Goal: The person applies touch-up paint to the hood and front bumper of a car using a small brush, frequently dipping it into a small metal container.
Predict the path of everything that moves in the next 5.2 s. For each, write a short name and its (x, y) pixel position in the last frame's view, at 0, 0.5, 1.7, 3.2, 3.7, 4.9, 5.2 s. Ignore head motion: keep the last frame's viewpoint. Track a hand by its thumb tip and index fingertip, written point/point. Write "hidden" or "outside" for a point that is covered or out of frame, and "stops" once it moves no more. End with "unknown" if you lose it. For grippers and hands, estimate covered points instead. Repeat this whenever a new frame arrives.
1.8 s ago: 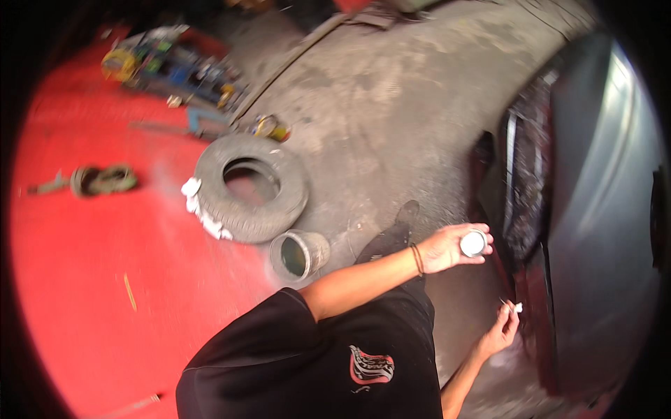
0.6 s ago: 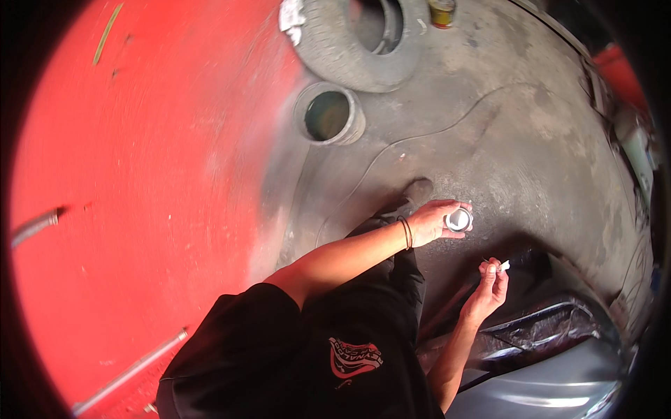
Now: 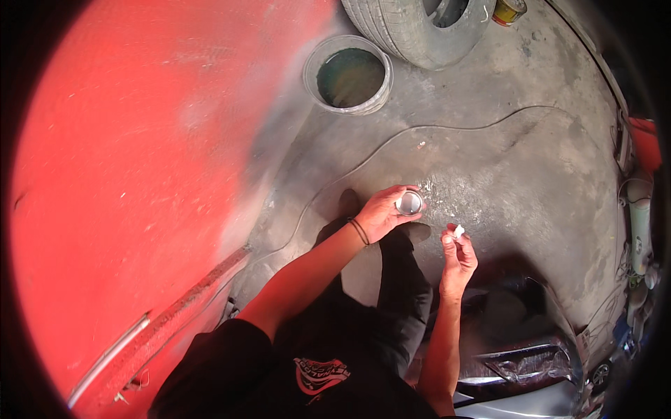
small open metal paint can: (409, 203) (388, 155) (418, 157) stops
thin touch-up brush with white wrapped end: (454, 233) (407, 164) (424, 161) (481, 161) (462, 175) (476, 201) (473, 192)
left hand: (401, 185)/(416, 188) (383, 145)/(391, 147) (418, 147)/(420, 148) (347, 189)/(348, 195) (359, 249)/(360, 253) (473, 194)/(475, 195) (473, 190)/(469, 185)
right hand: (445, 238)/(449, 232) (402, 168)/(404, 164) (421, 162)/(421, 162) (469, 163)/(476, 162) (460, 180)/(459, 177) (477, 202)/(468, 198) (472, 195)/(469, 193)

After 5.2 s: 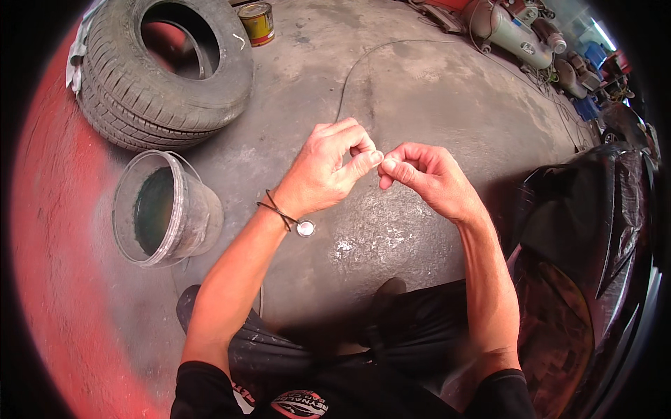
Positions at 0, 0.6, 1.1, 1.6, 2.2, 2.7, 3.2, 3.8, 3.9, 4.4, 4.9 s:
thin touch-up brush with white wrapped end: (382, 160) (405, 166) (419, 174) (434, 182) (423, 183) (364, 131) (336, 157) (373, 175) (377, 178) (396, 187) (408, 235)
left hand: (378, 157)/(366, 160) (388, 152)/(406, 144) (396, 151)/(413, 143) (417, 161)/(438, 151) (403, 159)/(414, 148) (321, 114)/(343, 101) (303, 136)/(322, 120) outside outside (316, 255)/(310, 242) (316, 237)/(306, 216)
right hand: (385, 164)/(381, 174) (396, 165)/(387, 171) (409, 179)/(414, 171) (430, 189)/(425, 189) (422, 192)/(432, 192) (354, 151)/(355, 156) (341, 171)/(356, 161) (358, 155)/(374, 148) (383, 150)/(393, 147) (396, 191)/(393, 189) (415, 239)/(416, 237)

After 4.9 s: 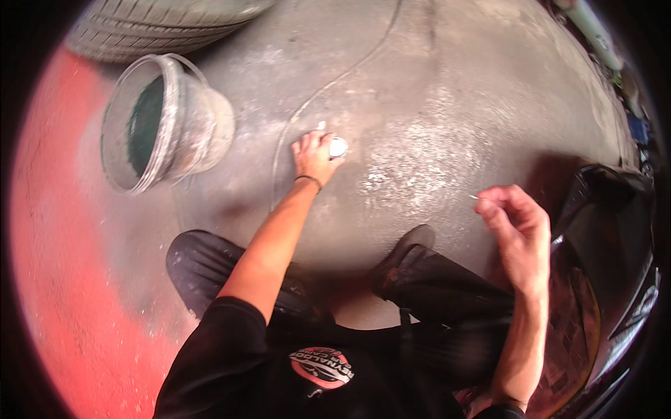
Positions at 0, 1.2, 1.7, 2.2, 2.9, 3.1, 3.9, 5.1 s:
small open metal paint can: (337, 148) (517, 117) hidden hidden hidden hidden hidden hidden
left hand: (346, 160)/(338, 135) (513, 144)/(523, 86) unknown

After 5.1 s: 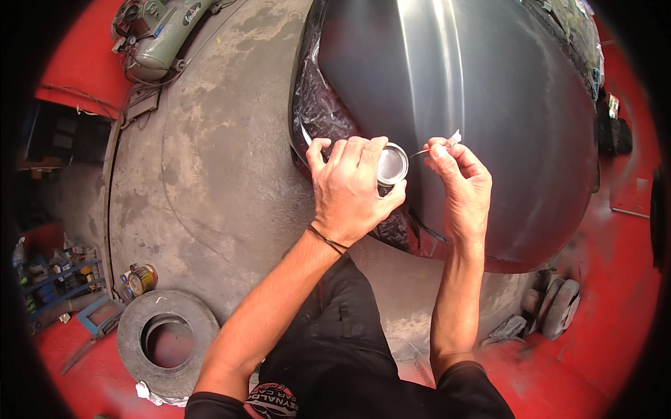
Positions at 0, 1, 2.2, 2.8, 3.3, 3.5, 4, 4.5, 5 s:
small open metal paint can: (390, 166) (253, 253) (243, 243) (242, 243) (243, 243) (242, 243) (241, 243) (241, 245) (251, 241)
thin touch-up brush with white wrapped end: (435, 148) (482, 76) (458, 67) (458, 66) (458, 66) (458, 66) (458, 65) (481, 70) (357, 203)
left hand: (397, 182)/(383, 143) (266, 262)/(242, 239) (254, 251)/(228, 230) (256, 251)/(227, 229) (255, 251)/(227, 229) (254, 250)/(227, 229) (255, 251)/(225, 229) (254, 251)/(226, 230) (263, 250)/(236, 229)
right hand: (435, 149)/(431, 145) (477, 76)/(473, 78) (451, 68)/(456, 70) (451, 68)/(456, 70) (450, 69)/(456, 71) (451, 68)/(457, 70) (450, 68)/(456, 71) (472, 72)/(476, 71) (352, 208)/(357, 206)

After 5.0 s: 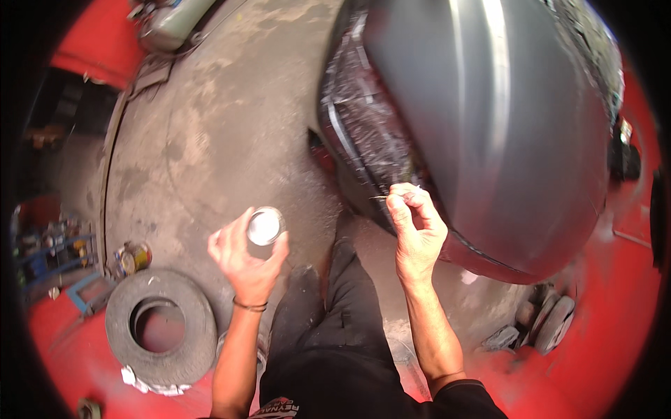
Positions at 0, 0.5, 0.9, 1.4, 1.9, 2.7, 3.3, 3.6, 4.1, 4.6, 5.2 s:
small open metal paint can: (264, 227) (263, 215) (260, 214) (257, 213) (253, 223) (250, 241) (246, 239) (245, 239) (242, 237) (242, 237) (237, 248)
thin touch-up brush with white wrapped end: (394, 195) (303, 196) (275, 205) (283, 207) (365, 171) (445, 85) (439, 85) (439, 86) (438, 85) (439, 85) (446, 219)
left hand: (276, 238)/(249, 211) (278, 224)/(248, 199) unknown
right hand: (388, 200)/(395, 198) (303, 204)/(308, 198) (276, 213)/(277, 205) (284, 217)/(286, 209) (351, 176)/(352, 171) (433, 90)/(441, 90) (427, 90)/(439, 90) (426, 90)/(438, 90) (425, 90)/(436, 91) (427, 90)/(438, 91) (445, 225)/(449, 219)

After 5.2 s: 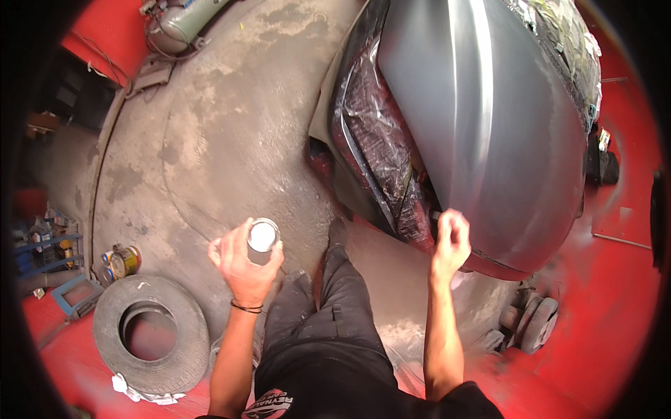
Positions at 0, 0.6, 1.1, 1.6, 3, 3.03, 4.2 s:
small open metal paint can: (262, 238) (218, 218) (189, 165) (191, 99) (257, 38) (258, 38) (258, 57)
thin touch-up brush with white wrapped end: (443, 216) (383, 318) (373, 273) (337, 311) (279, 26) (278, 27) (427, 73)
left hand: (273, 246)/(251, 220) (231, 226)/(207, 201) (199, 173)/(181, 147) (197, 110)/(191, 81) (256, 52)/(264, 22) (256, 52)/(264, 23) (254, 72)/(266, 42)
right hand: (442, 220)/(446, 216) (376, 316)/(376, 321) (365, 271)/(365, 274) (332, 301)/(331, 303) (274, 26)/(281, 30) (272, 27)/(280, 30) (418, 66)/(423, 76)

